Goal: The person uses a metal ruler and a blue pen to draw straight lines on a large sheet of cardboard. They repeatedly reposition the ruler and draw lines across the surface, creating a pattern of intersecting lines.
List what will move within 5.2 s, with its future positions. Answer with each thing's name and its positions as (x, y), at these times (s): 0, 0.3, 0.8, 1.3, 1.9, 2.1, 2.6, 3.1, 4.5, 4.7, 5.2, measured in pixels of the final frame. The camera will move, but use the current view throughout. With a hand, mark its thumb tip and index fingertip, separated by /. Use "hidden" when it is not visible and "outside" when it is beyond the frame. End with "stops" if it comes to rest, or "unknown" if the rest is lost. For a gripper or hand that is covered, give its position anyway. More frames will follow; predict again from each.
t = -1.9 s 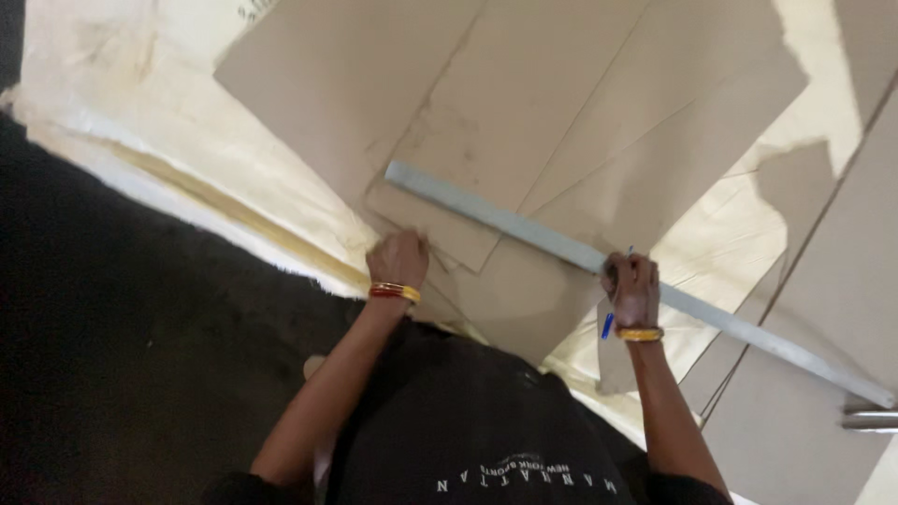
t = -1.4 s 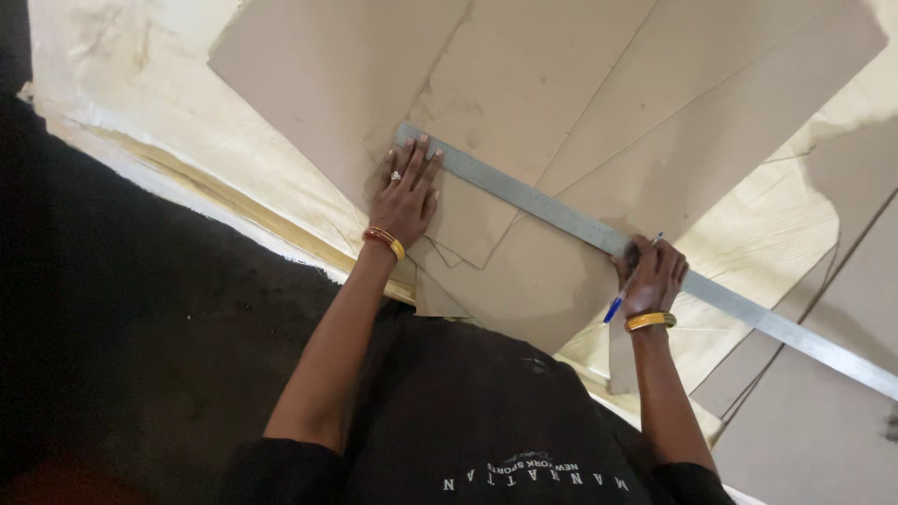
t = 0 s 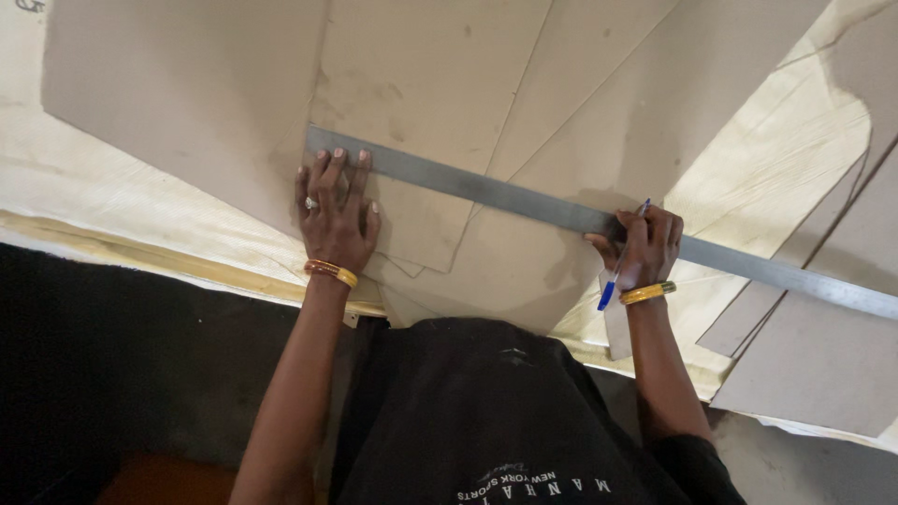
right hand: (582, 235)/(623, 216) (582, 234)/(624, 219) (581, 237)/(624, 226) (581, 238)/(623, 227) (581, 241)/(625, 230) (580, 244)/(624, 235) (581, 245)/(622, 233) (583, 244)/(621, 232) (589, 239)/(621, 225) stops

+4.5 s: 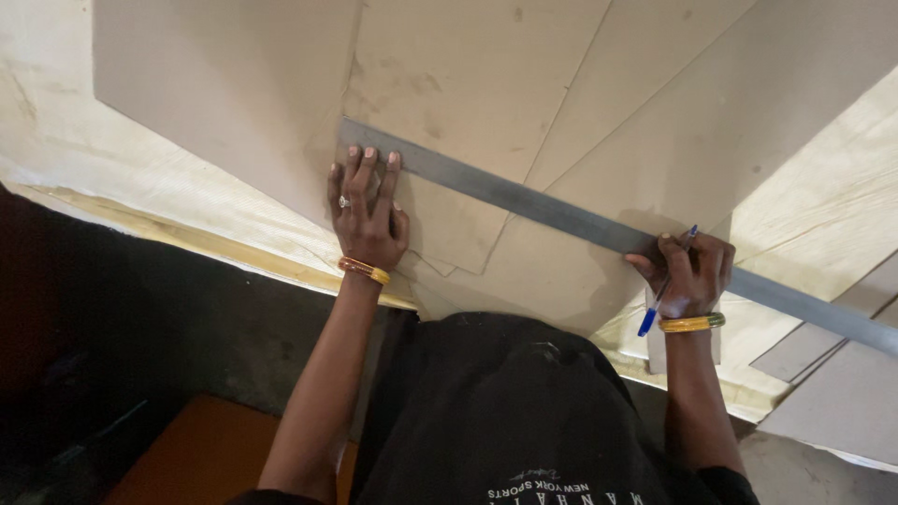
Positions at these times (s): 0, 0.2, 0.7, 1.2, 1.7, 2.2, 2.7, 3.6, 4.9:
long metal ruler: (659, 252) (663, 252) (669, 250) (638, 243) (522, 219) (551, 232) (590, 230) (580, 210) (581, 206)
blue ballpoint pen: (665, 285) (669, 284) (674, 281) (686, 269) (421, 129) (436, 125) (615, 188) (523, 159) (523, 155)
left hand: (391, 203)/(395, 155) (393, 202)/(396, 155) (396, 201)/(399, 153) (408, 200)/(406, 150) (413, 203)/(403, 154) (414, 195)/(406, 150) (417, 195)/(409, 147) (424, 195)/(412, 149) (425, 194)/(416, 146)
right hand: (627, 252)/(665, 241) (628, 254)/(667, 242) (634, 249)/(673, 240) (640, 215)/(660, 177) (376, 128)/(379, 118) (386, 133)/(397, 121) (546, 156)/(555, 147) (466, 143)/(475, 140) (466, 141)/(475, 141)

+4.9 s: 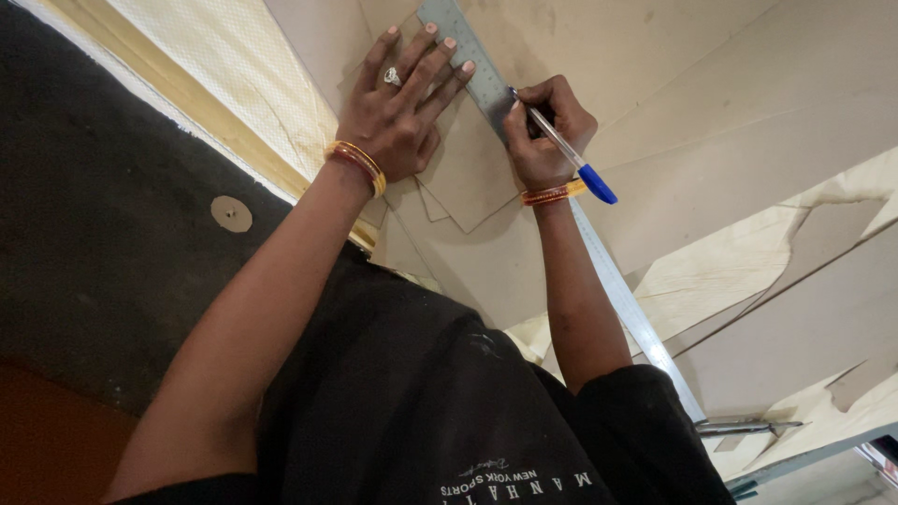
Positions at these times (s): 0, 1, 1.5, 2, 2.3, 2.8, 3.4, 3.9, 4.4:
long metal ruler: (581, 219) (581, 219) (580, 218) (579, 219) (580, 219) (580, 219) (583, 235) (583, 270) (599, 282)
blue ballpoint pen: (564, 147) (562, 145) (561, 145) (561, 146) (562, 145) (561, 145) (572, 158) (564, 288) (566, 294)
left hand: (426, 121)/(465, 67) (428, 121)/(464, 68) (424, 119)/(463, 68) (423, 122)/(462, 68) (428, 123)/(463, 67) (427, 122)/(464, 66) (421, 117)/(458, 59) (423, 98)/(468, 60) (421, 99)/(477, 63)
right hand: (519, 100)/(527, 105) (516, 99)/(523, 103) (515, 97)/(523, 103) (516, 98)/(522, 103) (517, 98)/(523, 100) (517, 98)/(524, 100) (544, 107)/(547, 99) (559, 261)/(586, 246) (569, 266)/(597, 253)

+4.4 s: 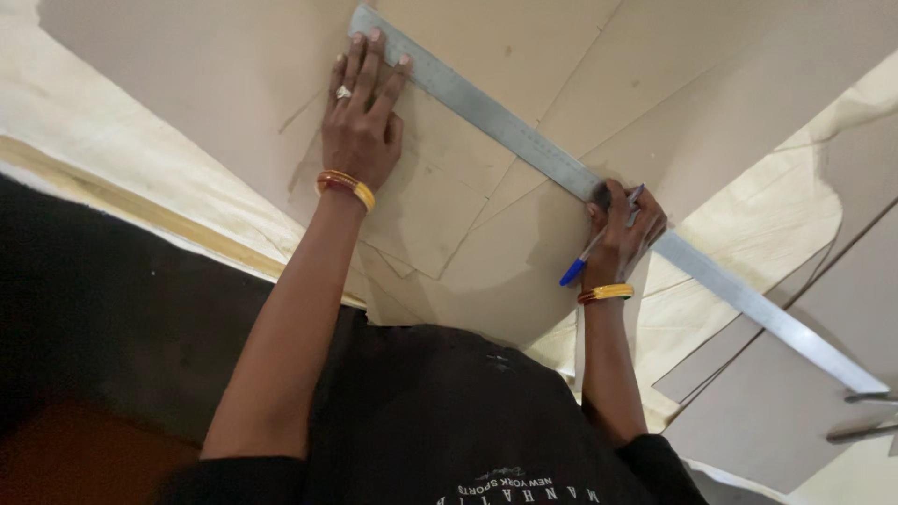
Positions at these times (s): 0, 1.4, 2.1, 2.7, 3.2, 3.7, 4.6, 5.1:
long metal ruler: (617, 205) (625, 178) (627, 186) (610, 203) (678, 244) (668, 277) (640, 252) (657, 262)
blue ballpoint pen: (599, 238) (607, 235) (447, 28) (592, 128) (618, 226) (604, 262) (598, 253) (597, 253)
long rectangular cardboard piece: (477, 77) (477, 77) (477, 77) (477, 77) (545, 40) (468, 99) (450, 96) (450, 96)
left hand: (381, 109)/(407, 57) (372, 96)/(405, 37) (382, 100)/(397, 40) (389, 109)/(405, 51) (390, 189)/(335, 119) (287, 223)/(248, 172) (397, 138)/(409, 84) (386, 134)/(410, 85)
right hand: (593, 211)/(609, 182) (617, 175)/(631, 144) (389, 8)/(392, 0) (531, 110)/(539, 108) (595, 204)/(629, 179) (586, 229)/(611, 212) (575, 216)/(604, 202) (566, 220)/(602, 207)

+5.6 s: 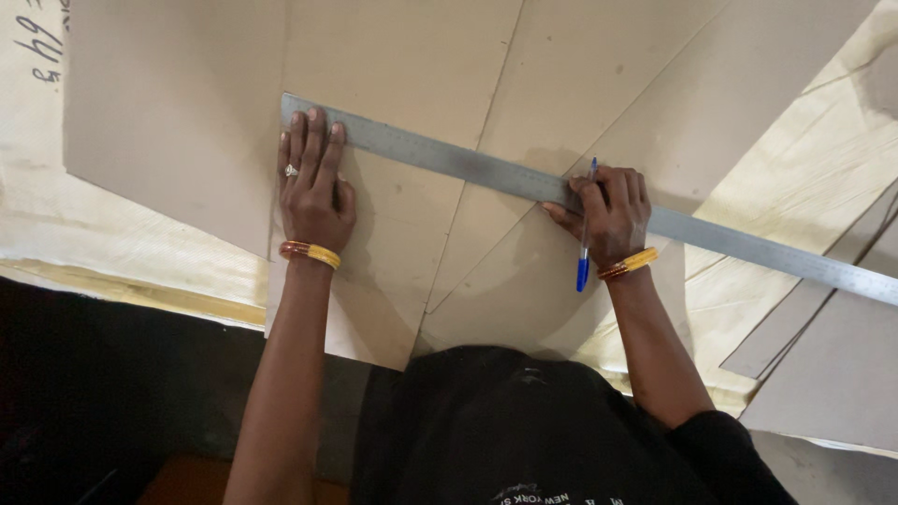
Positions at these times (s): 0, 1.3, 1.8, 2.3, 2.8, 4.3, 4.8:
long metal ruler: (638, 217) (617, 211) (619, 211) (630, 210) (625, 212) (549, 207) (531, 190)
blue ballpoint pen: (586, 229) (587, 224) (590, 224) (591, 226) (594, 223) (535, 154) (447, 138)
left hand: (331, 178)/(337, 124) (326, 179)/(335, 123) (326, 179)/(334, 121) (327, 178)/(337, 120) (337, 175)/(340, 120) (352, 183)/(341, 132) (347, 185)/(337, 136)
right hand: (542, 203)/(577, 186) (540, 199)/(579, 185) (540, 198)/(578, 182) (543, 202)/(580, 180) (543, 197)/(580, 174) (472, 150)/(473, 145) (389, 132)/(400, 131)

